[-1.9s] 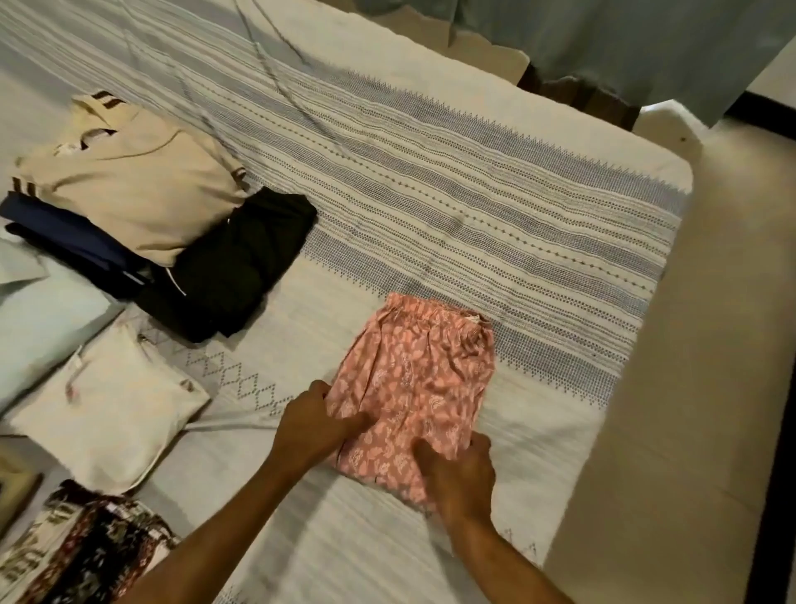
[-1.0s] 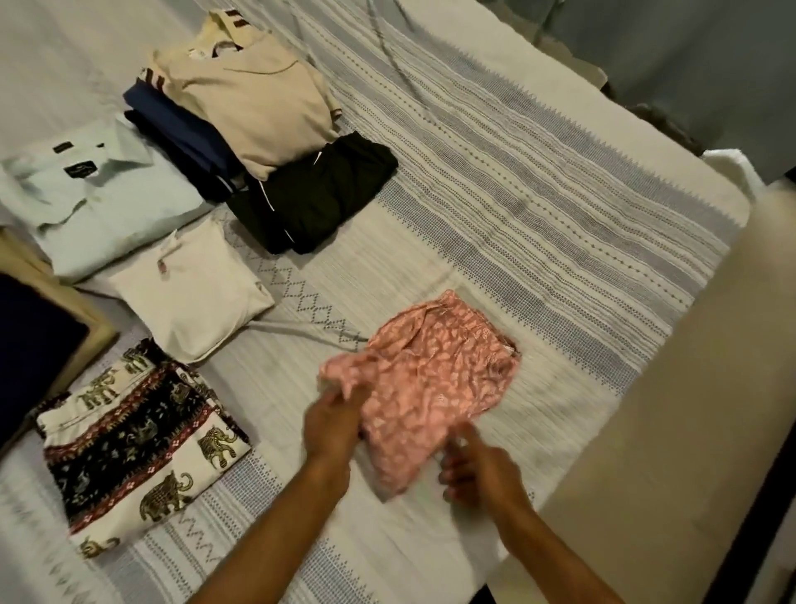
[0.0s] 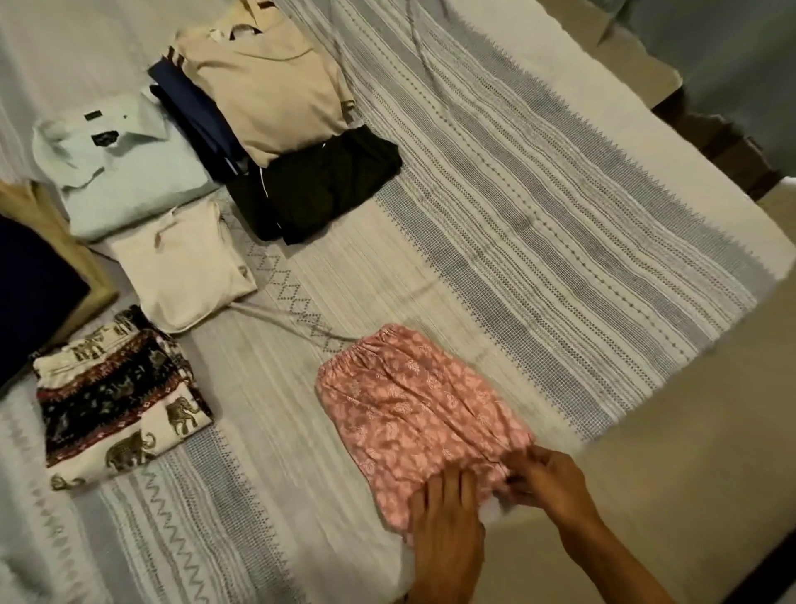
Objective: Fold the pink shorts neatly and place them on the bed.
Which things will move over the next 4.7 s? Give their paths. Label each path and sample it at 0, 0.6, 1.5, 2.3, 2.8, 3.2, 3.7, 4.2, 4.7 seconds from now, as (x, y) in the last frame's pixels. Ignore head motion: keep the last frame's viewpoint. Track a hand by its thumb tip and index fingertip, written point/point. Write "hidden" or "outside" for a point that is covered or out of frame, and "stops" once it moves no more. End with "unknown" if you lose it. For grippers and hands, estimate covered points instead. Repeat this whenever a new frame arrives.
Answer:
pink patterned shorts: (420, 421) (373, 375) (341, 339) (263, 334) (279, 328) (273, 219) (307, 175) (309, 185) (402, 338)
black shorts with white trim: (317, 184) (317, 184) (317, 184) (317, 184) (317, 184) (317, 184) (317, 184) (373, 167) (488, 338)
left hand: (443, 479)/(438, 441) (334, 378)/(326, 368) (260, 382)/(257, 383) (204, 407)/(214, 397) (265, 338)/(263, 340) (260, 251)/(249, 238) (287, 189)/(269, 199) (302, 204)/(293, 212) (378, 363)/(368, 340)
right hand: (508, 461)/(507, 465) (448, 325)/(434, 345) (342, 323)/(352, 318) (290, 352)/(294, 331) (302, 320)/(322, 308) (297, 213)/(318, 179) (341, 172)/(385, 181) (349, 190)/(364, 198) (451, 365)/(464, 387)

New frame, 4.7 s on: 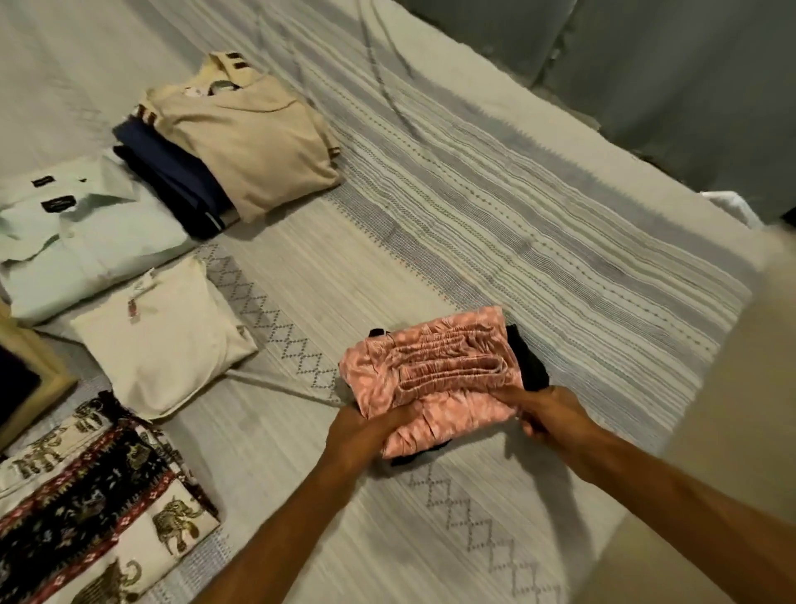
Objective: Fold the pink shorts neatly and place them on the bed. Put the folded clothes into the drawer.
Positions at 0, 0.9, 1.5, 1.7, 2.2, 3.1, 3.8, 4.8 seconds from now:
pink patterned shorts: (433, 377) (464, 379) (464, 379) (464, 379) (464, 379) (464, 379) (464, 379) outside
black shorts with white trim: (525, 361) (528, 380) (528, 380) (528, 380) (528, 380) (528, 380) (528, 380) outside
left hand: (420, 409)/(394, 386) outside outside outside outside outside (485, 431)/(418, 380) outside
right hand: (496, 397)/(516, 419) outside outside outside outside outside outside/(772, 556) outside

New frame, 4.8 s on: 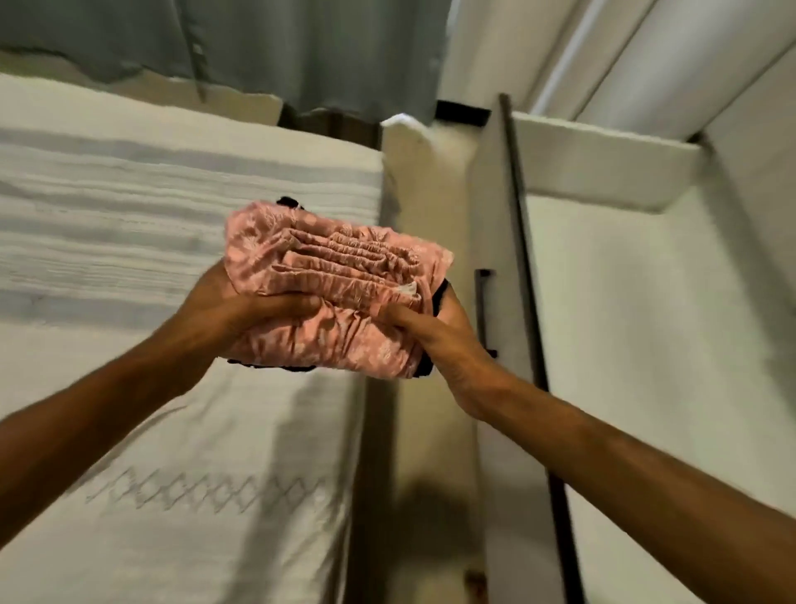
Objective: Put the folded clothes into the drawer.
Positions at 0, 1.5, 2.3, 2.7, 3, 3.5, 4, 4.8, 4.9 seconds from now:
pink patterned shorts: (336, 286) (778, 496) stops
black shorts with white trim: (429, 342) outside stops
elephant print shorts: hidden hidden outside outside outside (423, 506) (741, 449) (689, 534) (689, 534)
left hand: (348, 310)/(333, 259) (546, 354)/(527, 314) outside outside outside (372, 493)/(336, 441) (705, 455)/(684, 425) (665, 448)/(632, 432) (640, 435)/(613, 416)
right hand: (406, 308)/(426, 269) (657, 403)/(663, 377) outside outside outside (466, 475)/(459, 461) (753, 467)/(753, 453) (702, 432)/(711, 438) (675, 395)/(672, 404)

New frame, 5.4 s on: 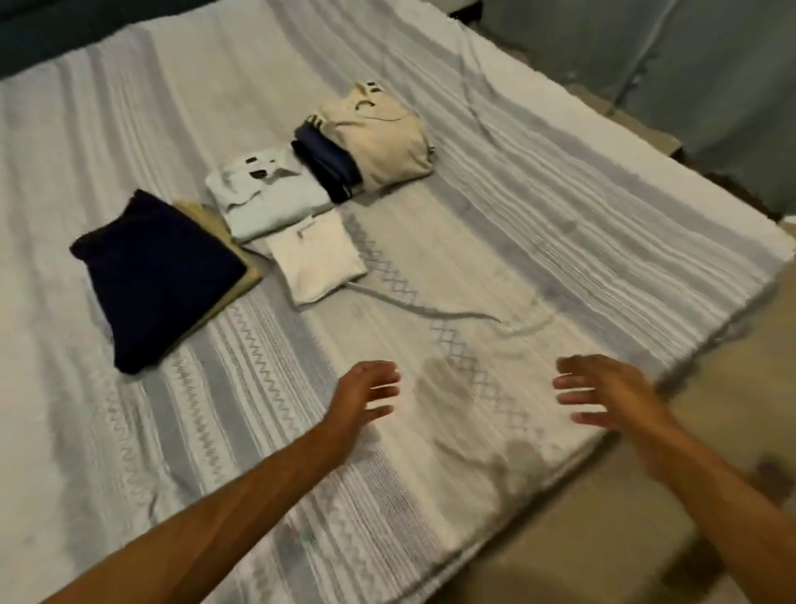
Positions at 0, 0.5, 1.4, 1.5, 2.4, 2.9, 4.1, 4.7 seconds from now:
small white folded garment: (316, 257) (321, 260) (457, 330) (543, 326) outside outside hidden hidden
folded navy and khaki trousers: (162, 276) (162, 276) (162, 276) (162, 276) (162, 276) (162, 276) (162, 276) (184, 288)
left hand: (378, 366)/(383, 365) (291, 266)/(296, 272) (462, 336)/(453, 316) (549, 343)/(536, 317) outside outside (179, 290)/(149, 300) (164, 316)/(163, 335)
right hand: (542, 359)/(542, 363) (332, 244)/(360, 256) (496, 328)/(493, 300) (598, 329)/(590, 301) outside outside (251, 266)/(268, 278) (210, 286)/(241, 283)

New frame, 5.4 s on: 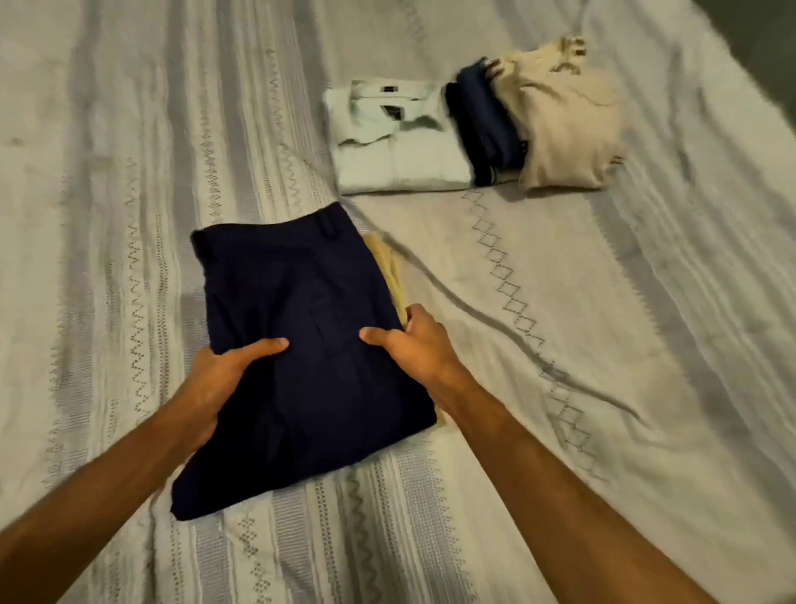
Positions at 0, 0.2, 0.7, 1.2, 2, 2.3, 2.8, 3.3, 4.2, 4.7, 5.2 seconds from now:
folded navy and khaki trousers: (311, 355) (396, 385) outside outside outside outside stops
pale blue collared shirt: (396, 137) (396, 137) (396, 137) (396, 137) (396, 137) (396, 137) (396, 137) (396, 137) (418, 258) (469, 373) outside
left hand: (301, 346)/(278, 332) (458, 416)/(415, 364) outside outside outside outside (788, 426)/(750, 349) (367, 181)/(349, 203) (393, 320)/(382, 300) (453, 380)/(427, 364) outside
right hand: (371, 332)/(400, 323) (562, 414)/(578, 398) outside outside outside outside outside (458, 212)/(451, 221) (448, 296)/(461, 290) (536, 407)/(528, 409) outside

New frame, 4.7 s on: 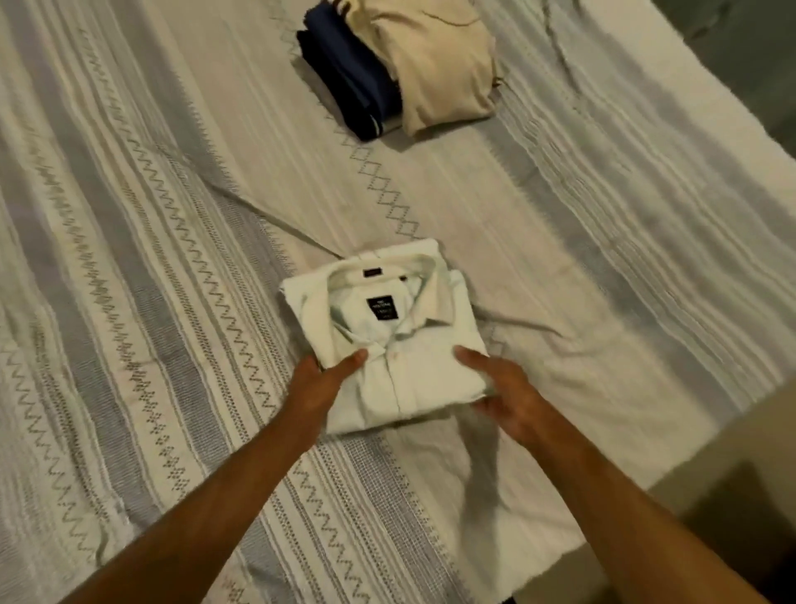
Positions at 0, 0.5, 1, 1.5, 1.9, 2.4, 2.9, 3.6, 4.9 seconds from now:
pale blue collared shirt: (388, 339) (795, 412) outside outside outside outside outside outside hidden
left hand: (369, 351)/(348, 339) (725, 399)/(705, 367) outside outside outside outside outside outside (358, 56)/(356, 81)
right hand: (456, 354)/(454, 356) outside outside outside outside outside outside outside (437, 31)/(441, 59)

